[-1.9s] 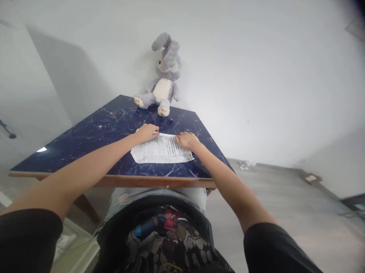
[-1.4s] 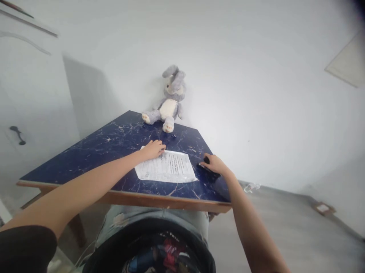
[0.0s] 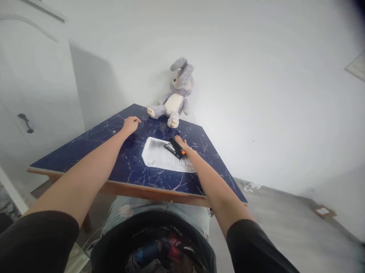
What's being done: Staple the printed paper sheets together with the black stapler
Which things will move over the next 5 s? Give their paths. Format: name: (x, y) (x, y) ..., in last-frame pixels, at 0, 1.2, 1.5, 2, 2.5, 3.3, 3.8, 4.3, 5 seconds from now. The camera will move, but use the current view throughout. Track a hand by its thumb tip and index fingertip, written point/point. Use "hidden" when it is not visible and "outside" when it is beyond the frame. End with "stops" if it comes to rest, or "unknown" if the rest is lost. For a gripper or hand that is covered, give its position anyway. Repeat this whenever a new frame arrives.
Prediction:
black stapler: (176, 149) (177, 155) (180, 153) (183, 152) (183, 151) (184, 138) (184, 154) (188, 155) (188, 155)
left hand: (138, 122)/(142, 123) (169, 146)/(172, 144) (169, 146)/(172, 146) (169, 144)/(172, 145) (169, 133)/(170, 141) (170, 136)/(171, 137) (181, 144)/(183, 135) (178, 137)/(179, 134) (166, 141)/(166, 142)
right hand: (173, 145)/(173, 138) (183, 154)/(180, 149) (186, 152)/(182, 149) (192, 152)/(184, 146) (189, 156)/(183, 148) (190, 143)/(187, 138) (182, 153)/(181, 141) (200, 138)/(197, 137) (191, 144)/(189, 141)

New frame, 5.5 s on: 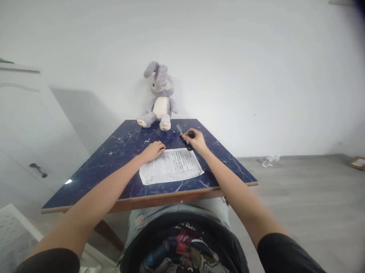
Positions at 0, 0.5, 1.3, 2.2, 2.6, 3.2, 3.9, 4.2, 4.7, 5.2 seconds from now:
black stapler: (188, 140) (196, 138) (189, 143) (179, 153) (179, 153) (179, 153) (184, 157) (185, 156) stops
strip of staples: hidden hidden hidden (164, 145) (168, 154) (170, 153) hidden hidden hidden hidden
left hand: (164, 150)/(166, 150) (165, 152)/(167, 152) (148, 142)/(151, 136) (170, 148)/(170, 144) (173, 156)/(175, 155) (175, 157)/(175, 157) (175, 155)/(174, 151) (176, 156)/(173, 151) (166, 158)/(168, 155) (167, 159)/(170, 155)
right hand: (183, 137)/(187, 138) (194, 132)/(195, 129) (184, 142)/(184, 138) (178, 157)/(178, 154) (178, 157)/(177, 154) (177, 157)/(177, 154) (172, 152)/(174, 153) (173, 145)/(173, 151) (204, 138)/(202, 138) (189, 144)/(184, 140)

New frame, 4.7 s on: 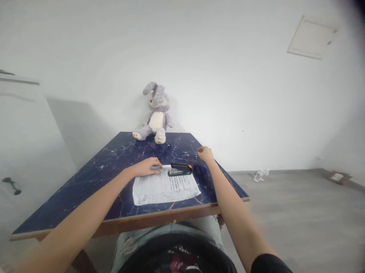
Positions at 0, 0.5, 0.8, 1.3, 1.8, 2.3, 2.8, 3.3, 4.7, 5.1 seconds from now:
black stapler: (180, 168) (181, 168) (183, 169) (180, 169) (183, 163) (191, 161) (190, 162) (191, 165) (196, 156) (180, 159)
left hand: (161, 173)/(162, 169) (162, 173)/(164, 169) (164, 173)/(165, 168) (161, 168)/(164, 162) (165, 165)/(164, 164) (159, 163)/(162, 163) (158, 161)/(160, 164) (161, 162)/(162, 165) (167, 172)/(169, 165) (161, 167)/(166, 164)
right hand: (198, 153)/(196, 152) (183, 158)/(179, 154) (179, 153)/(175, 154) (178, 175)/(176, 171) (180, 167)/(181, 162) (191, 163)/(188, 160) (186, 165)/(185, 163) (191, 143)/(188, 150) (195, 160)/(196, 156) (178, 160)/(180, 159)

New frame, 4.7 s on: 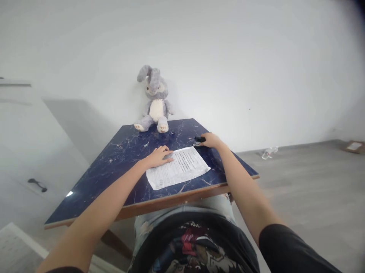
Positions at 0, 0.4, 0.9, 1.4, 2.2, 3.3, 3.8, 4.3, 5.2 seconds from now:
black stapler: (200, 141) (184, 146) (179, 154) stops
left hand: (173, 159)/(174, 153) (166, 155)/(171, 152) (162, 152)/(168, 151) (162, 152)/(168, 151) (161, 152)/(167, 150) (163, 150)/(167, 149) (157, 158)/(165, 153) (167, 158)/(169, 154) (162, 142)/(166, 147)
right hand: (200, 145)/(201, 141) (182, 147)/(185, 145) (189, 152)/(182, 148) (190, 152)/(181, 148) (190, 153)/(180, 148) (190, 153)/(181, 148) (189, 156)/(180, 150) (186, 158)/(178, 151) (185, 151)/(178, 150)

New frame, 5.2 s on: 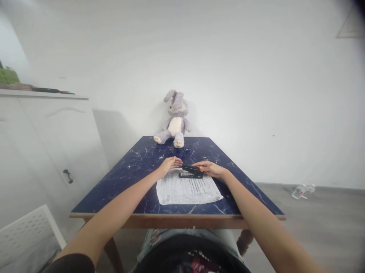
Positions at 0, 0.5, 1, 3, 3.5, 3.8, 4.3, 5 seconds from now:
black stapler: (192, 171) (191, 171) (220, 163) (212, 169) (210, 173) (210, 171) (209, 171) (223, 175)
left hand: (178, 156)/(181, 161) (179, 161)/(180, 164) (180, 168)/(181, 169) (180, 167)/(180, 170) stops
right hand: (200, 168)/(192, 167) (187, 172)/(183, 163) (214, 162)/(215, 159) (210, 164)/(208, 172) (212, 166)/(209, 170) (212, 165)/(208, 169) (210, 167)/(210, 171) (207, 170)/(211, 175)

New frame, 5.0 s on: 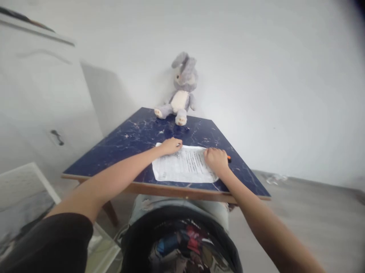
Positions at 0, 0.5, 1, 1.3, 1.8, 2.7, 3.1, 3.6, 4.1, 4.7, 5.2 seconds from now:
black stapler: (224, 158) (214, 153) (230, 144) (199, 141) (191, 139) (194, 141) (193, 140) (189, 145) (189, 148) (197, 152) (191, 150)
left hand: (181, 147)/(181, 149) (182, 146)/(180, 149) (184, 146)/(183, 146) (178, 134)/(179, 136) (182, 131)/(184, 133) (180, 135)/(185, 136) (178, 136)/(182, 136) (182, 140)/(184, 136) (184, 129)/(184, 130) (199, 148)/(194, 145) (184, 128)/(182, 129)
right hand: (209, 151)/(211, 156) (209, 153)/(210, 149) (228, 141)/(227, 141) (200, 138)/(197, 138) (203, 134)/(201, 136) (203, 137)/(202, 137) (201, 135)/(202, 136) (192, 151)/(193, 146) (197, 143)/(201, 144) (198, 147)/(196, 143) (203, 138)/(202, 136)

